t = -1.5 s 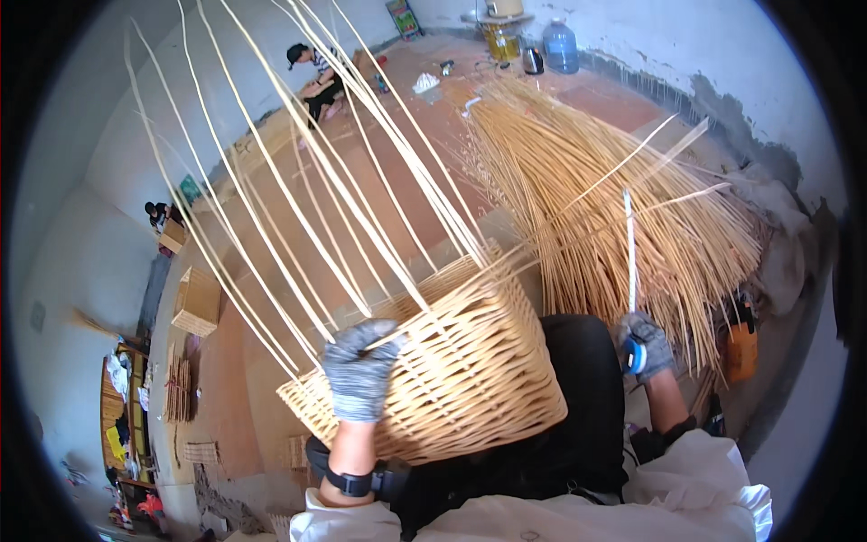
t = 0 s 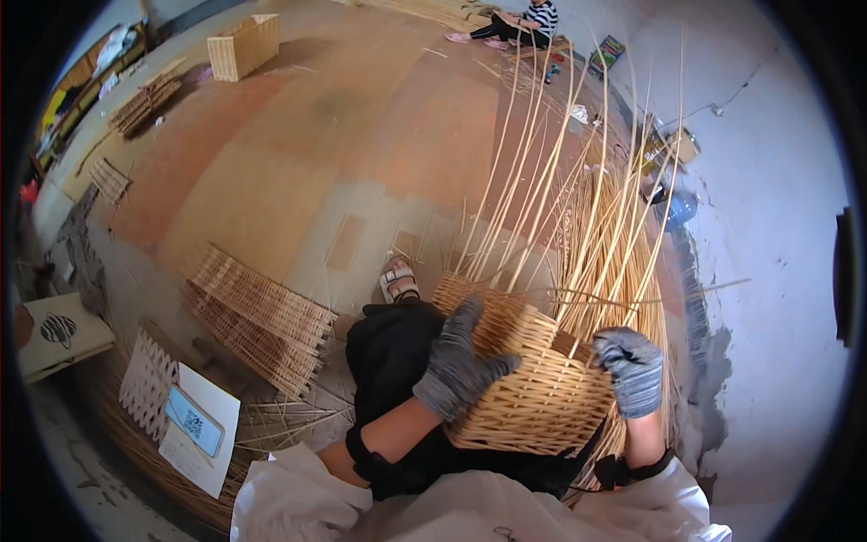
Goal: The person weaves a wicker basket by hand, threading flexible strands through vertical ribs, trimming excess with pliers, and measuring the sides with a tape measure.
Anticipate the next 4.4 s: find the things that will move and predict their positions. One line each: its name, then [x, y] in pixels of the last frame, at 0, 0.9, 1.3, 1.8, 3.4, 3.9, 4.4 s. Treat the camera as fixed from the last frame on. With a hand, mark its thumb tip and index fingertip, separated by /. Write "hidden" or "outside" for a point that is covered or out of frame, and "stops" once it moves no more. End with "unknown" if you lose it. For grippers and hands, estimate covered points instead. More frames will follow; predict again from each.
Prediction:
long thin wicker strand: [616, 301] [596, 262] [639, 343] [588, 334] [587, 272] [581, 282] [595, 292]
left hand: [513, 358]/[475, 302] [529, 357]/[521, 307] [530, 354]/[526, 303] [527, 339]/[517, 308] [397, 429]/[387, 395] [205, 454]/[199, 451] [306, 420]/[296, 415]
right hand: [602, 349]/[601, 339] [547, 331]/[553, 307] [541, 322]/[542, 308] [539, 321]/[537, 306] [608, 330]/[595, 332] [580, 345]/[574, 348] [590, 359]/[589, 366]

